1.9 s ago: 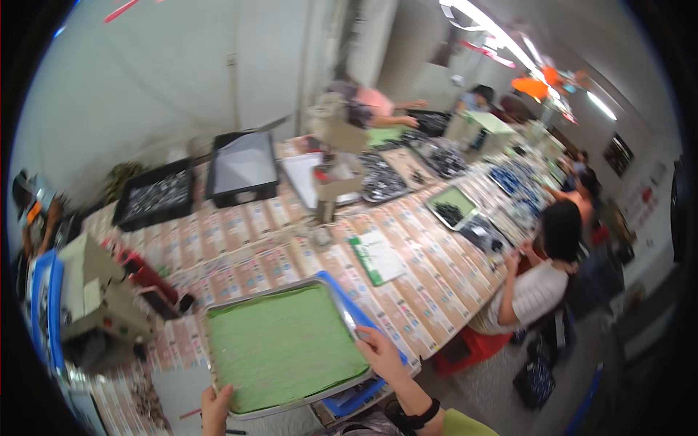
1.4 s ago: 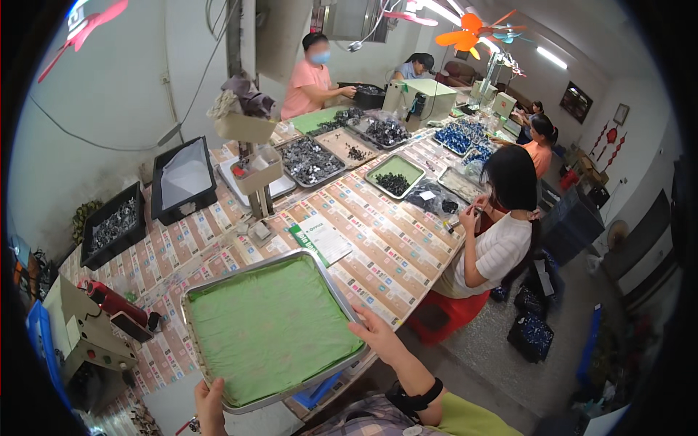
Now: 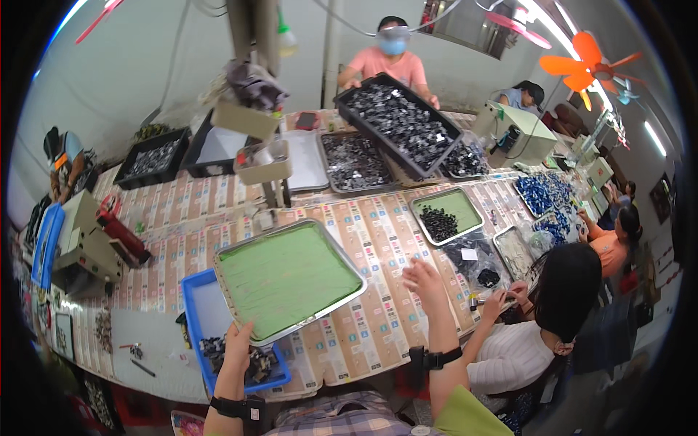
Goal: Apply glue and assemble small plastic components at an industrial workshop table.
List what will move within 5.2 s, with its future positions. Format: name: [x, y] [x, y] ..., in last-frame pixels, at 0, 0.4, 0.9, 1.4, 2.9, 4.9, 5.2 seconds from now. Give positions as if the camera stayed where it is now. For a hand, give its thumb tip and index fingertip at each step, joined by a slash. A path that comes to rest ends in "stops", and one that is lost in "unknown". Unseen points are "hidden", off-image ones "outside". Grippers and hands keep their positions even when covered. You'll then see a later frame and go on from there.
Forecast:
metal tray with green liner: [288, 279] [346, 278] [353, 265] stops
large black bin of plastic parts: [398, 123] [398, 123] [397, 136] [382, 155] [109, 313] [124, 292] [125, 297]
left hand: [251, 323]/[252, 315] [300, 302]/[301, 299] [325, 225]/[312, 218] [381, 186]/[384, 191] [90, 359]/[95, 353] [108, 321]/[119, 323] [115, 325]/[125, 326]
right hand: [415, 266]/[410, 263] [427, 197]/[432, 200] [421, 195]/[423, 197] [453, 244]/[451, 243] [302, 376]/[313, 359] [190, 319]/[191, 311] [204, 343]/[203, 334]

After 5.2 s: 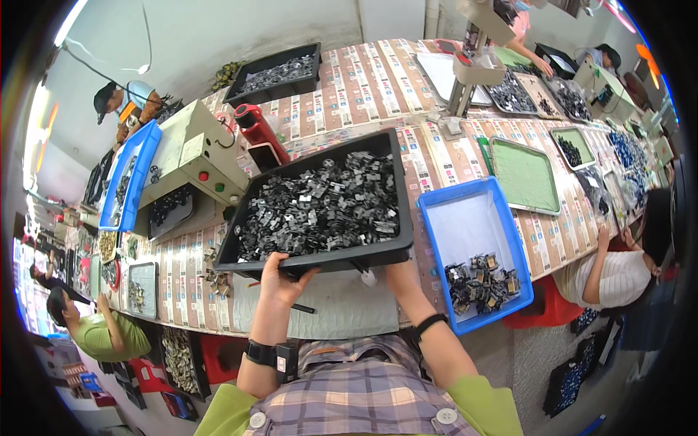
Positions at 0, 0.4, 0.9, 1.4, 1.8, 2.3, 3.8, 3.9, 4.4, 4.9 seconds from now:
large black bin of plastic parts: [318, 207] [323, 213] [323, 210] [328, 214] [323, 216] stops
white glue squeeze bottle: [369, 278] [369, 278] [369, 278] [369, 278] [369, 278] [369, 278] [369, 278] [369, 278] [371, 295] [357, 298]
left hand: [284, 253]/[294, 253] [297, 258]/[307, 255] [295, 252]/[302, 252] [307, 254]/[312, 256] [308, 257]/[312, 257] [318, 266]/[320, 265] [284, 298]/[271, 290] [290, 300]/[274, 285] [294, 297]/[283, 282] [251, 302]/[246, 296]
right hand: [386, 259]/[385, 248] [392, 271]/[392, 258] [395, 278]/[399, 258] [369, 294]/[372, 276] [408, 295]/[406, 283] [402, 289]/[409, 274] [401, 297]/[403, 290] [392, 304]/[399, 293] [381, 304]/[401, 288] [365, 293]/[378, 286]

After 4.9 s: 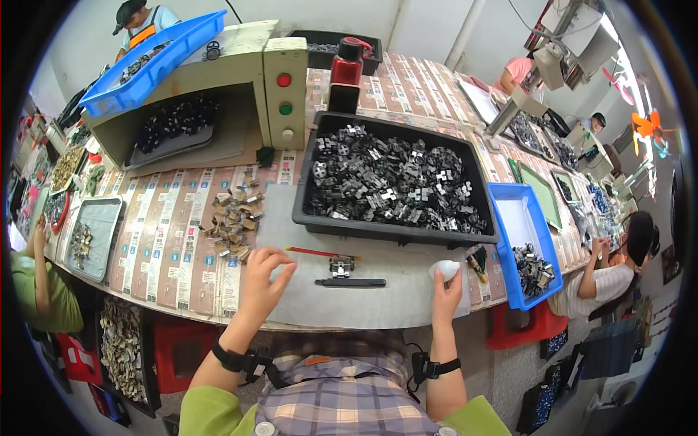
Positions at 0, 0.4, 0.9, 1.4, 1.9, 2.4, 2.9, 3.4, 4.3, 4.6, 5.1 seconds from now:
white glue squeeze bottle: [445, 270] [440, 270] [440, 270] [432, 268] [471, 272] [490, 274] stops
red thermos flask: [348, 65] [348, 65] [348, 65] [348, 65] [348, 65] [348, 65] [348, 65] [351, 65] [373, 56] stops
black smartphone: [342, 99] [342, 99] [342, 99] [342, 99] [342, 99] [342, 99] [352, 101] [341, 113] [356, 107] [359, 106] [365, 100]
left hand: [295, 270]/[289, 261] [234, 258]/[246, 261] [218, 211]/[225, 196] [268, 163]/[280, 146] [245, 156]/[257, 140] [270, 124]/[284, 103] [359, 67]/[357, 65] [345, 96]/[325, 88] [355, 86]/[351, 89] [360, 85]/[356, 88] [355, 82]/[345, 83]
right hand: [437, 272]/[448, 266] [433, 272]/[446, 270] [430, 271]/[450, 265] [417, 266]/[438, 256] [460, 270]/[473, 268] [507, 269]/[527, 256] [463, 39]/[458, 38] [343, 74]/[364, 63] [362, 68]/[381, 58] [361, 69]/[379, 61] [371, 66]/[398, 56]

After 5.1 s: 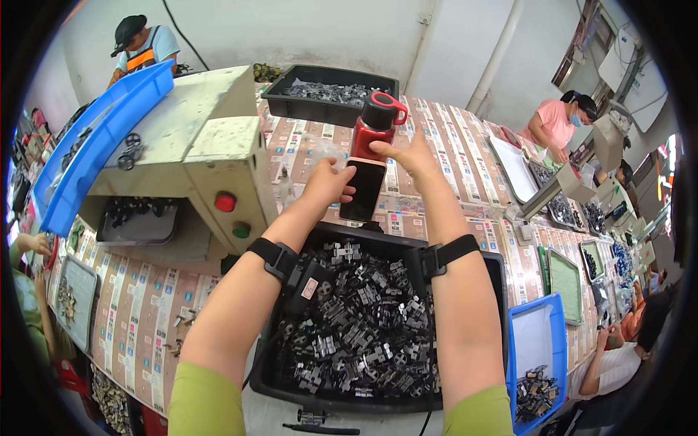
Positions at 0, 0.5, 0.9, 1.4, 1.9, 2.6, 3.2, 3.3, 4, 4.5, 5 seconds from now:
white glue squeeze bottle: [481, 417] [481, 417] [481, 417] [478, 405] outside outside outside outside outside stops
tan and silver plastic component: hidden hidden hidden [202, 384] [315, 431] outside outside stops
left hand: [348, 168]/[336, 165] [135, 279]/[165, 275] [201, 381]/[199, 375] [212, 389]/[206, 377] outside/[317, 416] outside/[323, 431] outside/[303, 427] outside/[302, 428] unknown
right hand: [370, 146]/[412, 122] outside/[526, 13] unknown

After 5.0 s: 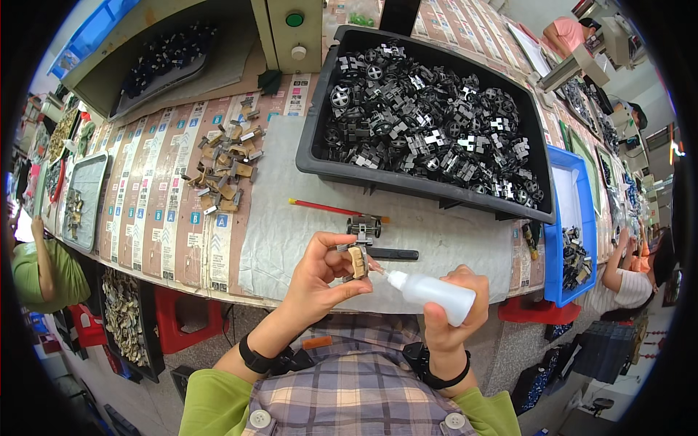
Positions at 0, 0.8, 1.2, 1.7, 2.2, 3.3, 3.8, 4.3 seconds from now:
white glue squeeze bottle: [434, 295] [529, 256] [523, 255] stops
tan and silver plastic component: [357, 262] [337, 248] [342, 239] [323, 236] [355, 239] [374, 251] [380, 259] [385, 265]
black wheeled toy chassis: hidden hidden hidden [462, 168] [432, 231] [407, 260] [400, 257] [398, 256]
left hand: [369, 287]/[353, 242] [353, 268]/[335, 224] [354, 256]/[338, 218] [337, 253]/[320, 213] [368, 260]/[352, 211] [385, 277]/[371, 228] [393, 289]/[375, 238] [394, 290]/[382, 240]
right hand: [416, 308]/[447, 282] [529, 261]/[536, 255] [522, 256]/[541, 248] [464, 173]/[473, 157] [442, 241]/[444, 204] [413, 280]/[404, 235] [404, 281]/[417, 235] [397, 279]/[414, 236]

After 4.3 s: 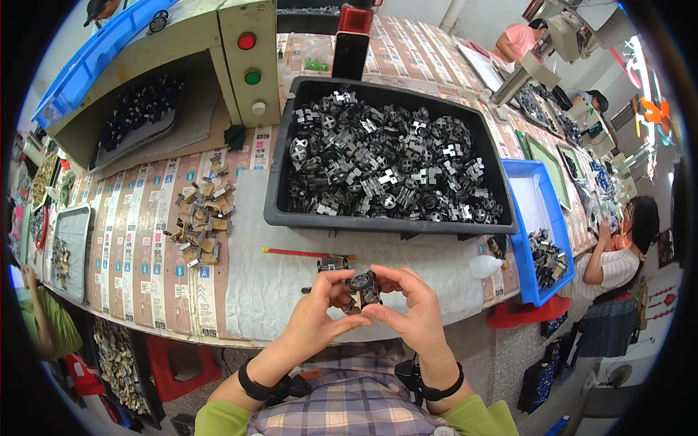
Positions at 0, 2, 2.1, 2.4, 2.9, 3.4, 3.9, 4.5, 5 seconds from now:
tan and silver plastic component: [354, 299] [354, 302] [352, 305] [355, 305] [355, 308] [353, 309] [361, 313] [366, 321] [358, 320]
black wheeled toy chassis: [364, 289] [361, 294] [359, 299] [363, 298] [362, 300] [357, 302] [363, 299] [369, 305] [358, 304]
left hand: [366, 319]/[349, 277] [354, 303]/[358, 269] [355, 305]/[359, 274] [355, 304]/[360, 276] [352, 311]/[359, 279] [346, 305]/[354, 283] [348, 305]/[359, 280] [363, 320]/[365, 294] [355, 319]/[359, 289]
right hand: [366, 310]/[376, 269] [368, 311]/[371, 281] [367, 313]/[368, 285] [371, 316]/[371, 282] [371, 312]/[369, 283] [370, 316]/[368, 287] [371, 313]/[361, 292] [375, 312]/[359, 302] [364, 311]/[351, 300]

